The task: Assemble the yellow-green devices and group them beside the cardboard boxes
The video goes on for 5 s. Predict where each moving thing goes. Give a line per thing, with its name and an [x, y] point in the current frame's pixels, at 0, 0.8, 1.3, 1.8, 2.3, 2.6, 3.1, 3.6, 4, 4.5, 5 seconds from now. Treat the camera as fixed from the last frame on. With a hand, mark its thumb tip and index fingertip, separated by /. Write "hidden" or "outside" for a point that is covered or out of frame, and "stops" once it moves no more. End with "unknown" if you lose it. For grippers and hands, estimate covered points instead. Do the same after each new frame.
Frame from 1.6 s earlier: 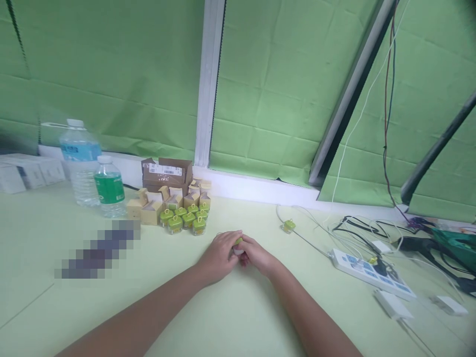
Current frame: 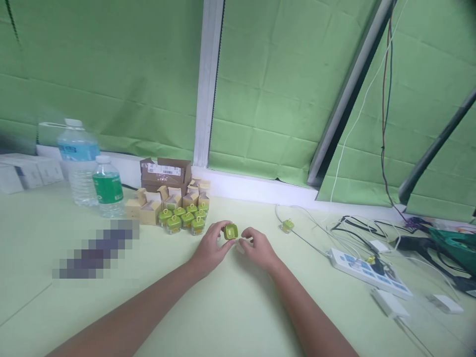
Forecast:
yellow-green lid with loop: [231, 232] [233, 233] [233, 235] [231, 237] [231, 235] [235, 232] [235, 235] [234, 236] [235, 239] [250, 234] [247, 233]
left hand: [232, 239]/[232, 224] [235, 243]/[232, 227] [235, 244]/[234, 228] [233, 246]/[233, 230] [232, 241]/[234, 228] [228, 245]/[233, 226] [232, 241]/[232, 242] [234, 242]/[227, 247] [233, 244]/[225, 249] [226, 246]/[226, 251] [228, 253]/[232, 245]
right hand: [242, 241]/[242, 239] [237, 236]/[237, 234] [239, 234]/[239, 234] [237, 237]/[235, 238] [236, 234]/[235, 228] [233, 237]/[237, 229] [230, 245]/[232, 228] [231, 245]/[230, 230] [230, 250]/[230, 235] [247, 230]/[249, 226] [243, 235]/[249, 233]

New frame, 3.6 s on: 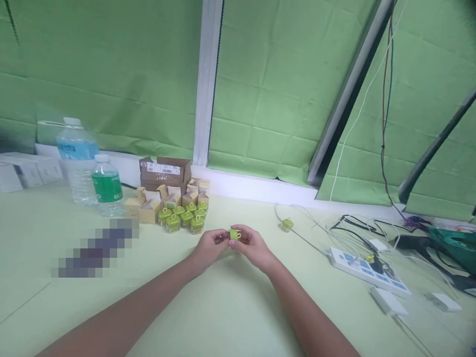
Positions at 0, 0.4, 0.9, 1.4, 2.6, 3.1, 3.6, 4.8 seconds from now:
yellow-green lid with loop: [234, 235] [234, 237] [249, 233] [247, 232] [229, 240] [229, 240] [229, 240] [231, 235]
left hand: [233, 241]/[226, 246] [232, 243]/[225, 248] [226, 245]/[225, 250] [227, 252]/[232, 244] [191, 207]/[178, 218] [195, 226]/[199, 232] [202, 225]/[207, 230] [226, 244]/[229, 245]
right hand: [230, 244]/[230, 229] [229, 249]/[229, 234] [246, 229]/[249, 226] [243, 234]/[248, 232] [272, 230]/[281, 232] [239, 240]/[236, 241] [229, 255]/[225, 253] [240, 232]/[239, 231]

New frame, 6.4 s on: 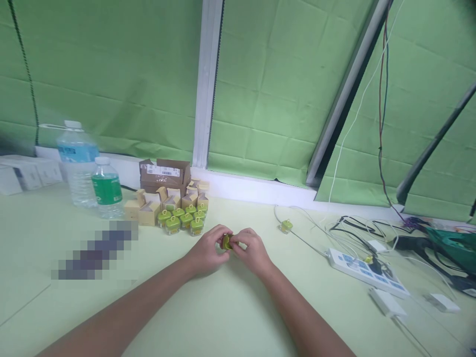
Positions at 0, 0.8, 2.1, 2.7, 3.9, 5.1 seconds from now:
yellow-green lid with loop: [226, 242] [228, 239] [234, 245] [235, 244] [233, 244] [238, 227]
left hand: [224, 251]/[233, 240] [225, 248]/[234, 234] [230, 254]/[242, 239] [230, 254]/[241, 239] [228, 252]/[241, 237] [217, 227]/[216, 226]
right hand: [234, 244]/[228, 247] [238, 235]/[235, 230] [235, 246]/[234, 242] [234, 246]/[233, 243] [238, 246]/[228, 239] [244, 225]/[244, 231]

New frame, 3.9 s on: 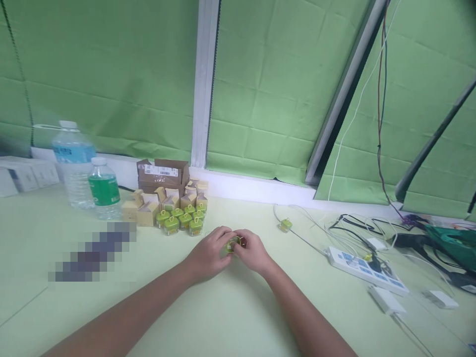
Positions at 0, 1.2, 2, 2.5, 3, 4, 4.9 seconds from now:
yellow-green lid with loop: [233, 244] [238, 227] [239, 234] [242, 240] [228, 243] [217, 226] [223, 230]
small white insert: [237, 250] [237, 250] [237, 250] [237, 250] [238, 246] [239, 237] [232, 232]
clear plastic cup: hidden [213, 240] [219, 246] stops
left hand: [227, 252]/[240, 237] [216, 227]/[216, 225] [225, 253]/[228, 236] [226, 253]/[228, 236] [234, 249]/[238, 239] [216, 220]/[219, 218] [222, 225]/[228, 224]
right hand: [238, 246]/[228, 239] [243, 225]/[243, 230] [243, 229]/[245, 233] [245, 236]/[248, 234] [233, 239]/[232, 235] [237, 240]/[239, 236] [233, 233]/[238, 231]

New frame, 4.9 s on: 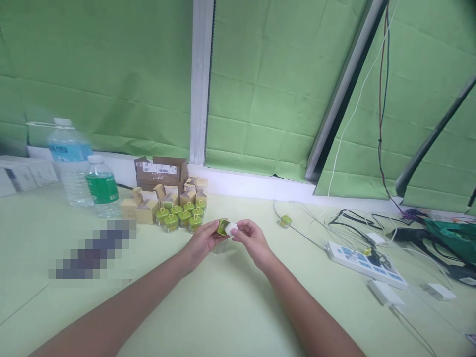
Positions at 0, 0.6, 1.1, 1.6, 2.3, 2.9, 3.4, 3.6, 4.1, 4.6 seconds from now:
right hand: [232, 230]/[237, 227] [232, 231]/[241, 224] [230, 232]/[235, 226] [228, 233]/[233, 229] [227, 234]/[231, 231] [228, 233]/[230, 230] [227, 233]/[228, 230] [227, 232]/[227, 231] [228, 234]/[236, 225] [228, 232]/[236, 224]

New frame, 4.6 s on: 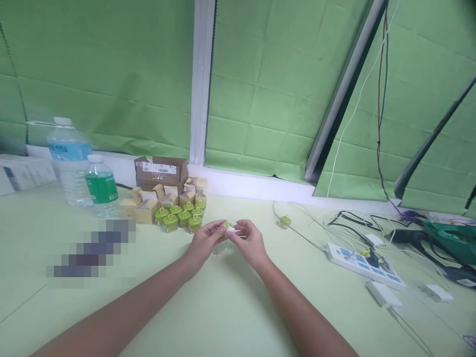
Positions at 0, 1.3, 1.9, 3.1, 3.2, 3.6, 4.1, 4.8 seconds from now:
yellow-green lid with loop: [227, 226] [232, 235] [232, 235] [222, 248] [222, 249] [244, 224] [180, 222] [193, 222]
clear plastic cup: [219, 247] [219, 247] [221, 248] [221, 255] [221, 255] [243, 230] [221, 230] [193, 229]
left hand: [226, 226]/[227, 222] [229, 244]/[228, 215] [229, 263]/[231, 230] [230, 263]/[235, 241] [230, 263]/[235, 241] [217, 251]/[217, 258] unknown
right hand: [228, 233]/[236, 224] [238, 228]/[235, 232] [238, 229]/[236, 234] [226, 245]/[222, 242] [226, 245]/[222, 243] [247, 221]/[243, 223] [185, 217]/[180, 219] [222, 204]/[222, 199]

